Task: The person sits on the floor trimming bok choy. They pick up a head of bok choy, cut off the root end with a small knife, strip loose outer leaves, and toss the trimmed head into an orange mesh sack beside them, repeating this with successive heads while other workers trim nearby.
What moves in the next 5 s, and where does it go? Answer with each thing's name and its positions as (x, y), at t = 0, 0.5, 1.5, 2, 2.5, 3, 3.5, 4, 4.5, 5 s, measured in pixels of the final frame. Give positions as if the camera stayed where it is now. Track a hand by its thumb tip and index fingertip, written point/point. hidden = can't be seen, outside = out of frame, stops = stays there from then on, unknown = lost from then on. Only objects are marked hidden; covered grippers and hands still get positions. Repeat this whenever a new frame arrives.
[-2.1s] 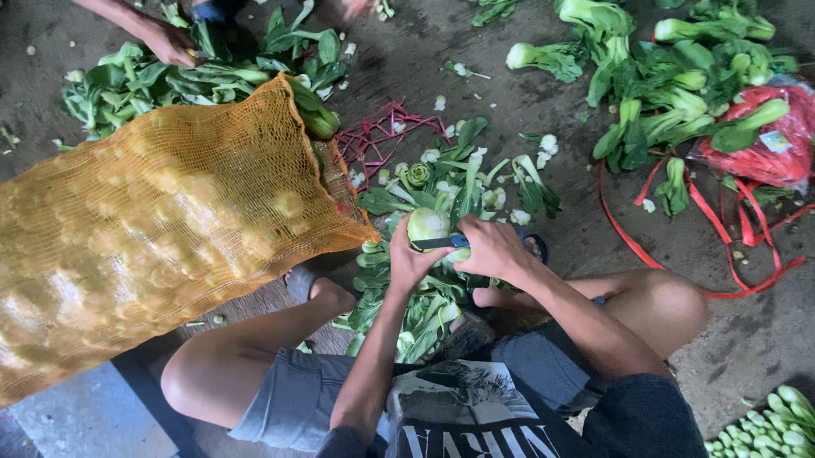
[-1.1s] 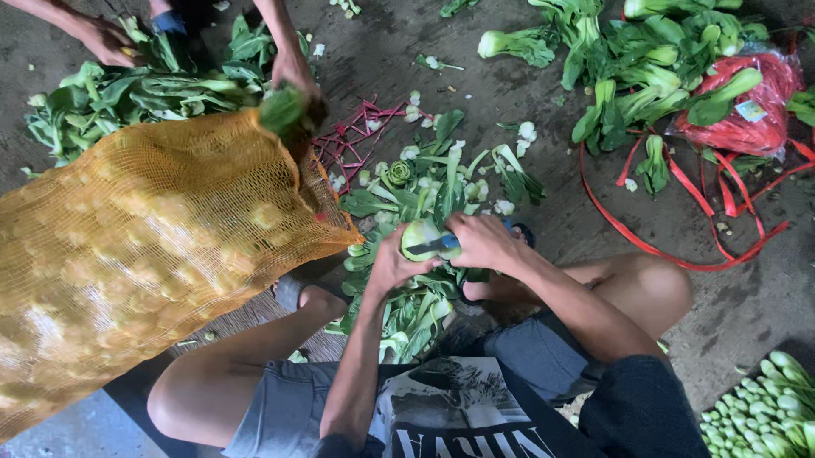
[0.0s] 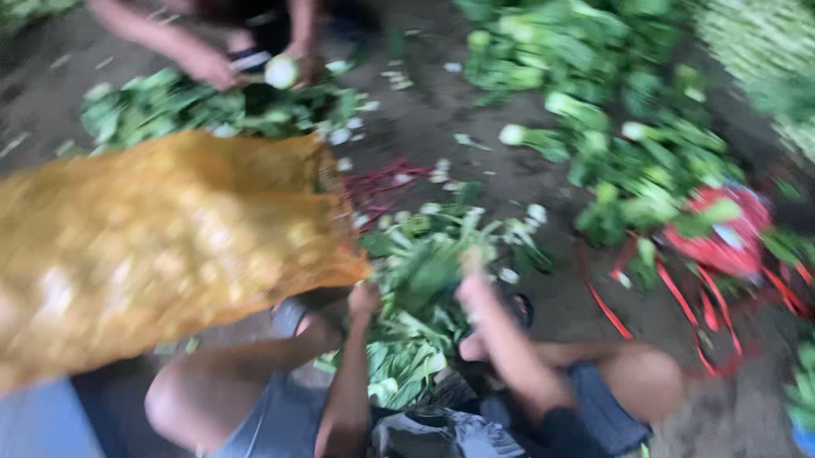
blue-handled knife: (520, 216) (571, 156) (589, 219) (586, 229) (588, 232) (632, 261) (602, 257) (465, 315) (508, 294) (458, 299)
bunch of bok choy: hidden hidden hidden hidden (329, 222) (442, 242) (390, 265) (369, 264) (356, 258) (356, 258)
bok choy head: hidden hidden hidden hidden hidden hidden hidden (441, 330) (464, 302) (436, 287)
left hand: (385, 275)/(380, 281) (365, 225)/(357, 214) (299, 147)/(292, 130) (316, 191)/(309, 177) (338, 234)/(335, 221) (428, 273)/(429, 252) (353, 281)/(353, 291) (323, 288)/(324, 290) (472, 315)/(467, 279) (454, 312)/(434, 267)
right hand: (465, 223)/(455, 226) (550, 165)/(546, 164) (572, 233)/(562, 226) (569, 242)/(562, 237) (570, 244)/(560, 242) (610, 270)/(600, 265) (578, 266)/(572, 265) (444, 331)/(458, 307) (481, 327)/(499, 299) (476, 282)/(484, 298)

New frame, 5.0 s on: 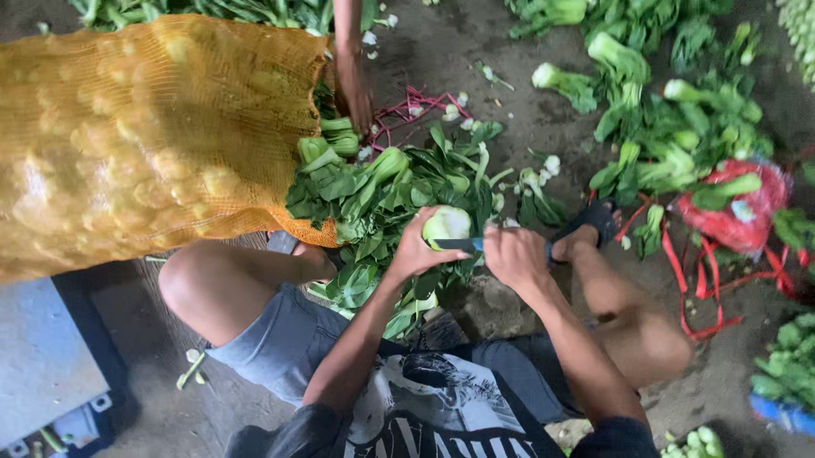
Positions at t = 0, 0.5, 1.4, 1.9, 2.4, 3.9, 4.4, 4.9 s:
blue-handled knife: (469, 244) (462, 261) (497, 237) (497, 239) hidden (483, 248) (506, 241) (488, 249)
bok choy head: (447, 229) (453, 247) (444, 253) (472, 270) (481, 282) hidden hidden hidden
bok choy head: hidden hidden hidden hidden (384, 188) (466, 229) (462, 242) (469, 244)
left hand: (463, 256)/(447, 209) (468, 272)/(455, 228) (459, 278)/(446, 232) (428, 225)/(423, 220) (441, 188)/(435, 179) (468, 260)/(474, 218) (460, 269)/(470, 228) (466, 270)/(473, 228)
right hand: (491, 228)/(495, 245) (486, 246)/(491, 273) (507, 232)/(509, 254) (477, 263)/(481, 244) (517, 259)/(495, 257) (505, 234)/(510, 256) (522, 227)/(526, 249) (510, 239)/(513, 265)

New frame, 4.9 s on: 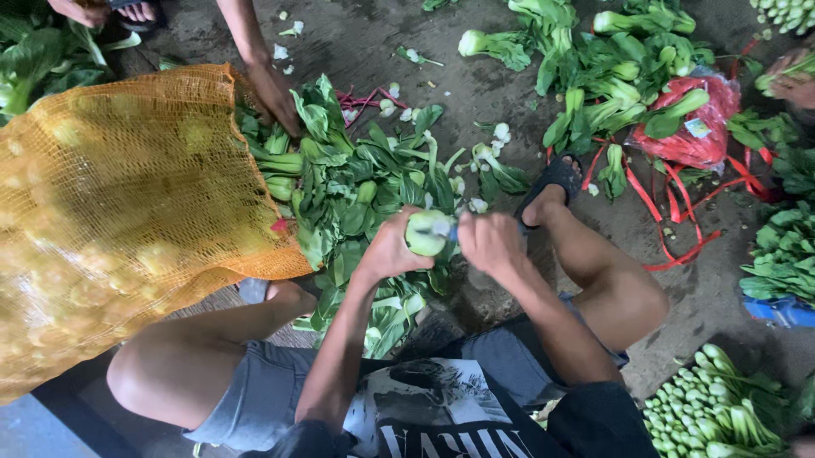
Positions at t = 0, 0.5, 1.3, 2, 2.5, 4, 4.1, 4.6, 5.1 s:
blue-handled knife: (450, 232) (464, 234) (437, 240) (496, 230) (463, 228) (483, 215) (465, 218) (455, 223) (492, 181)
bok choy head: (428, 233) (438, 250) hidden hidden hidden hidden hidden hidden hidden
bok choy head: hidden hidden (390, 236) (414, 221) (415, 219) (427, 238) (430, 224) (437, 251) (441, 280)
left hand: (431, 260)/(428, 216) (400, 203)/(412, 204) (391, 243)/(392, 241) (399, 210)/(438, 208) (436, 242)/(415, 202) (437, 257)/(422, 219) (432, 241)/(427, 215) (411, 214)/(421, 214) (388, 216)/(370, 221)
right hand: (467, 216)/(478, 240) (444, 242)/(440, 236) (404, 238)/(422, 232) (470, 254)/(468, 230) (480, 218)/(480, 229) (481, 211)/(482, 229) (465, 227)/(466, 226) (435, 248)/(436, 227) (446, 258)/(437, 262)

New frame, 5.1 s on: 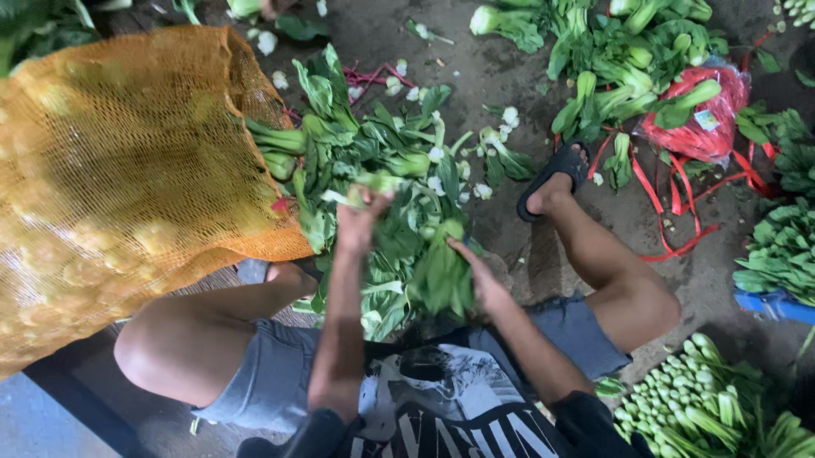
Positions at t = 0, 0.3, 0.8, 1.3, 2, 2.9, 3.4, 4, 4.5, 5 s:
blue-handled knife: (502, 167) (531, 138) (439, 232) (450, 221) (443, 229) (460, 213) (453, 213) (525, 176) (467, 188) (457, 214)
bok choy head: (443, 265) (503, 73) hidden hidden hidden hidden hidden hidden hidden hidden
bok choy head: hidden (445, 250) (429, 246) (438, 246) (422, 225) (421, 225) (432, 238) (489, 222) (448, 225) (451, 227)
bok choy head: hidden hidden (383, 193) (383, 193) (383, 193) (383, 193) (383, 193) (382, 189) (420, 212) (420, 206)
left hand: (393, 200)/(375, 203) (419, 267)/(416, 258) (420, 258)/(404, 259) (402, 226)/(399, 219) (443, 241)/(425, 214) (442, 245)/(422, 213) (417, 201)/(419, 196) (395, 189)/(367, 170) (413, 215)/(416, 196) (429, 216)/(421, 188)
right hand: (449, 244)/(439, 247) (545, 98)/(530, 102) (421, 243)/(441, 221) (424, 239)/(429, 220) (461, 226)/(461, 235) (467, 205)/(472, 231) (441, 233)/(446, 208) (503, 209)/(490, 188) (442, 215)/(443, 196) (441, 242)/(453, 213)

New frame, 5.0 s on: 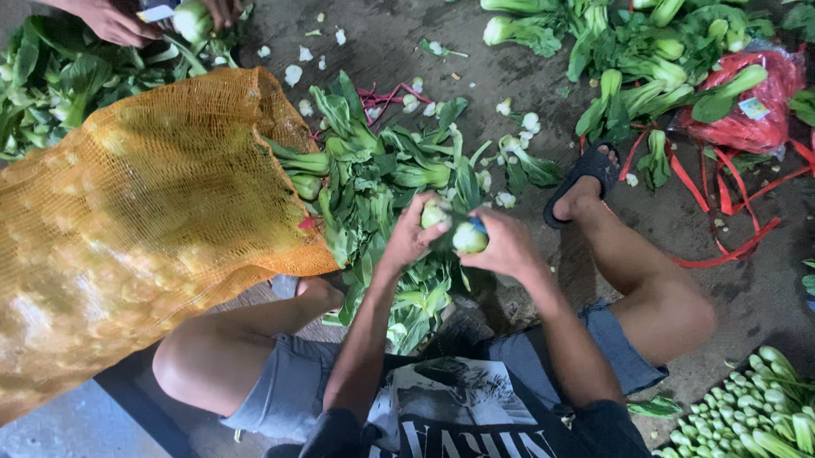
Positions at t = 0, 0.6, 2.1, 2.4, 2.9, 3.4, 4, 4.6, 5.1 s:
blue-handled knife: (475, 224) (481, 216) (447, 175) (436, 161) (482, 204) (459, 232) (509, 189) (545, 164) (506, 173)
bok choy head: (425, 176) (425, 176) (425, 175) (411, 173) (442, 212) (441, 221) (448, 224) (522, 214) (486, 210)
bok choy head: hidden hidden hidden hidden hidden hidden hidden (331, 204) (369, 213)
left hand: (447, 227)/(439, 200) (450, 239)/(440, 217) (408, 231)/(405, 230) (376, 233)/(372, 224) (452, 232)/(437, 197) (463, 245)/(456, 226) (463, 241)/(458, 217) (339, 205)/(323, 203) (371, 206)/(358, 177)
right hand: (460, 253)/(471, 223) (474, 242)/(487, 215) (433, 178)/(438, 157) (422, 172)/(431, 146) (489, 207)/(482, 218) (473, 212)/(484, 224) (500, 183)/(502, 198) (531, 200)/(518, 178) (479, 227)/(479, 189)

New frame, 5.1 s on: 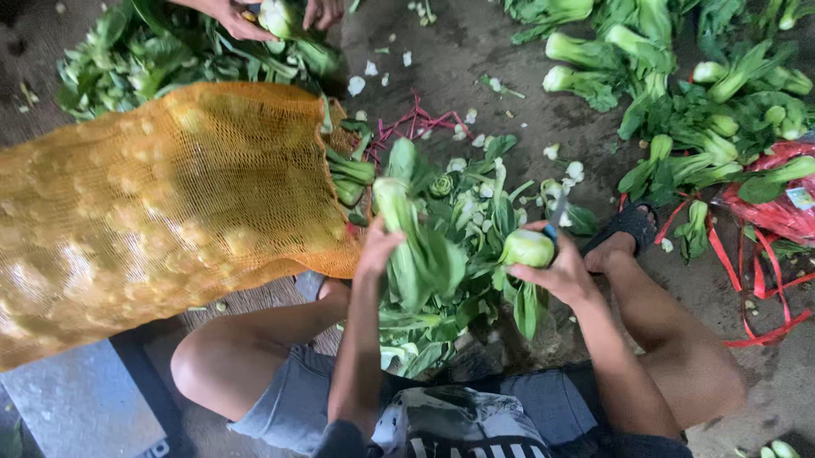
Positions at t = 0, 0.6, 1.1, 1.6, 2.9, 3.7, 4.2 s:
blue-handled knife: (554, 225) (508, 265) (498, 271) (537, 246) (545, 258) (494, 258) (502, 261)
bok choy head: (527, 257) (509, 284) (497, 289) (516, 290) hidden hidden hidden
bok choy head: (407, 235) (476, 251) (473, 260) (464, 272) hidden hidden hidden
bok choy head: hidden (424, 236) (424, 236) (424, 236) (436, 231) (463, 243) (472, 257)
left hand: (412, 230)/(403, 199) (474, 273)/(480, 237) (484, 285)/(480, 249) (452, 235)/(463, 229) (437, 229)/(424, 222) (475, 265)/(461, 220) (471, 279)/(471, 237)
right hand: (517, 272)/(522, 235) (505, 299)/(514, 257) (497, 300)/(507, 263) (510, 299)/(506, 261) (534, 271)/(523, 256) (519, 248)/(521, 267) (528, 248)/(532, 270)

